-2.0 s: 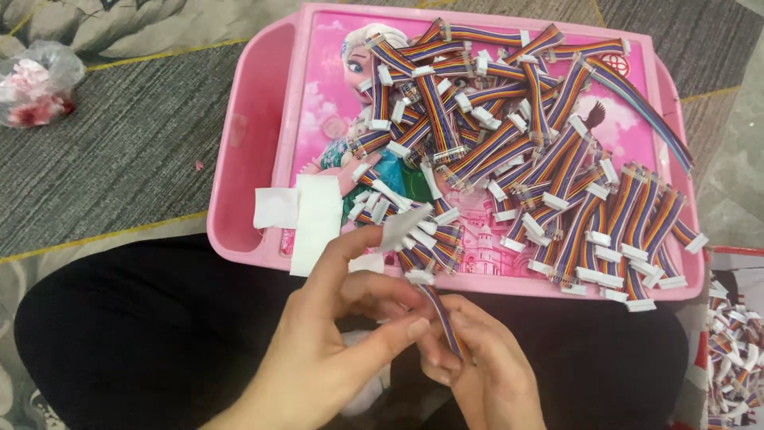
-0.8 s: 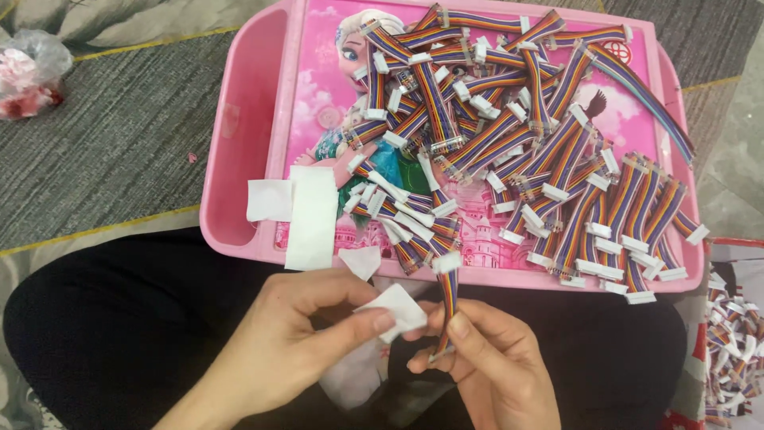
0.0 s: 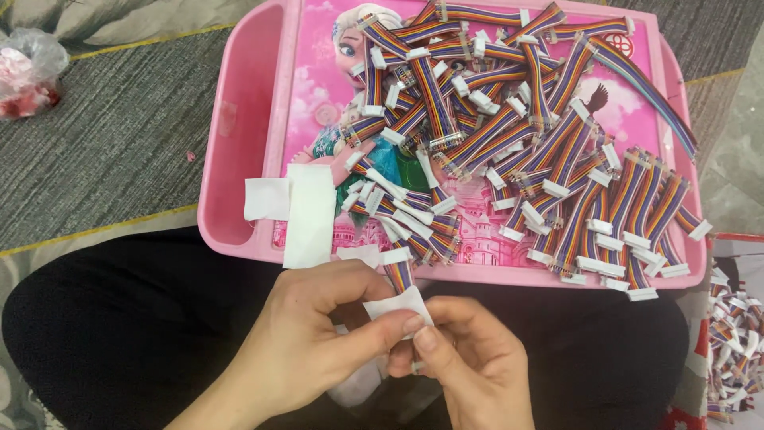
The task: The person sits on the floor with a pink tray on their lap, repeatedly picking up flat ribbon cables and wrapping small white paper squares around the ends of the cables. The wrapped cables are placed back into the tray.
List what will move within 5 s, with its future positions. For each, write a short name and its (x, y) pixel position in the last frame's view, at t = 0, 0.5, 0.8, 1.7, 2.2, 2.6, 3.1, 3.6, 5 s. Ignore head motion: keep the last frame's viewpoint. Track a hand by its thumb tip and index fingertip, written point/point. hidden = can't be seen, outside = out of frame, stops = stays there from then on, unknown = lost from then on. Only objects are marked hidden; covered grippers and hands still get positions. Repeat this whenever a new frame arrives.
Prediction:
rainbow ribbon cable: (405, 299) (377, 337) (406, 356) (404, 358) (431, 276) (406, 181) stops
rainbow ribbon cable: (432, 98) (432, 98) (432, 98) (432, 98) (432, 98) (432, 98) (460, 167) (418, 306) (392, 289)
white paper square: (399, 312) (397, 317) (402, 347) (405, 358) (431, 275) hidden hidden hidden hidden
white paper square: (266, 198) (266, 198) (266, 198) (266, 198) (266, 198) (266, 198) (266, 198) (266, 198) (387, 322)
left hand: (403, 328)/(396, 324) (384, 372)/(402, 342) (388, 373)/(398, 366) (387, 363)/(386, 353) (394, 292)/(412, 268) (427, 86)/(440, 45) (462, 118)/(466, 103) (401, 305)/(429, 253) (393, 322)/(368, 321)
right hand: (425, 339)/(417, 315) (413, 366)/(415, 353) (414, 377)/(427, 352) (426, 377)/(417, 364) (450, 343)/(470, 273) (458, 320)/(460, 270) (550, 270)/(559, 209) (428, 331)/(399, 343) (407, 329)/(394, 301)

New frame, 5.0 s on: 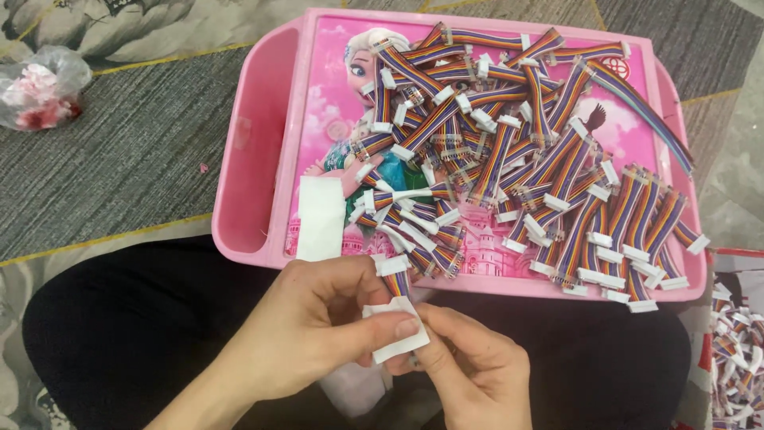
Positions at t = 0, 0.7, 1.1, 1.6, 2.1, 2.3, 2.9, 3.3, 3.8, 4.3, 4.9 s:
rainbow ribbon cable: (400, 299) (397, 287) (383, 325) (395, 359) (415, 350) (415, 339) (419, 339) (431, 262) hidden hidden hidden
rainbow ribbon cable: (426, 125) (426, 125) (426, 125) (426, 125) (426, 125) (426, 125) (426, 125) (426, 125) (403, 117) (423, 318) (380, 341)
white paper square: (396, 330) (397, 306) (385, 328) (414, 355) (423, 349) (421, 338) (421, 339) hidden hidden hidden hidden
left hand: (402, 331)/(378, 329) (405, 311)/(386, 317) (381, 303)/(389, 269) (400, 381)/(408, 358) (416, 380)/(414, 359) (409, 357)/(411, 347) (404, 355)/(399, 343) (413, 281)/(418, 264) (391, 122)/(388, 116) (428, 266)/(450, 257) (348, 346)/(360, 330)
right hand: (414, 338)/(402, 310) (427, 341)/(425, 307) (413, 359)/(415, 342) (423, 371)/(428, 367) (441, 352)/(434, 339) (435, 367)/(435, 343) (430, 347)/(428, 330) (437, 310)/(441, 264) (457, 280)/(458, 225) (419, 331)/(379, 340) (405, 364)/(388, 376)

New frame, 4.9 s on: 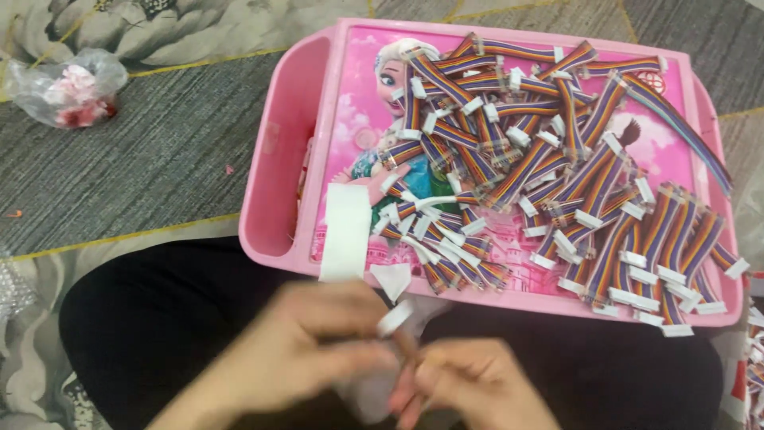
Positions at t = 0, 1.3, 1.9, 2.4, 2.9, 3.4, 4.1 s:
rainbow ribbon cable: (406, 344) (473, 271) (468, 269) (469, 270) (454, 311) (449, 342) (440, 356)
white paper square: hidden hidden hidden (375, 358) (376, 341) hidden hidden
left hand: (375, 347)/(387, 331) (316, 249)/(316, 237) (323, 254)/(317, 238) (349, 366)/(345, 352) (395, 373)/(405, 265) (418, 402)/(460, 362) (416, 386)/(454, 354)
right hand: (427, 368)/(410, 380) (477, 289)/(454, 287) (471, 287)/(451, 284) (474, 286)/(453, 281) (459, 329)/(435, 342) (441, 363)/(424, 353) (439, 400)/(426, 365)

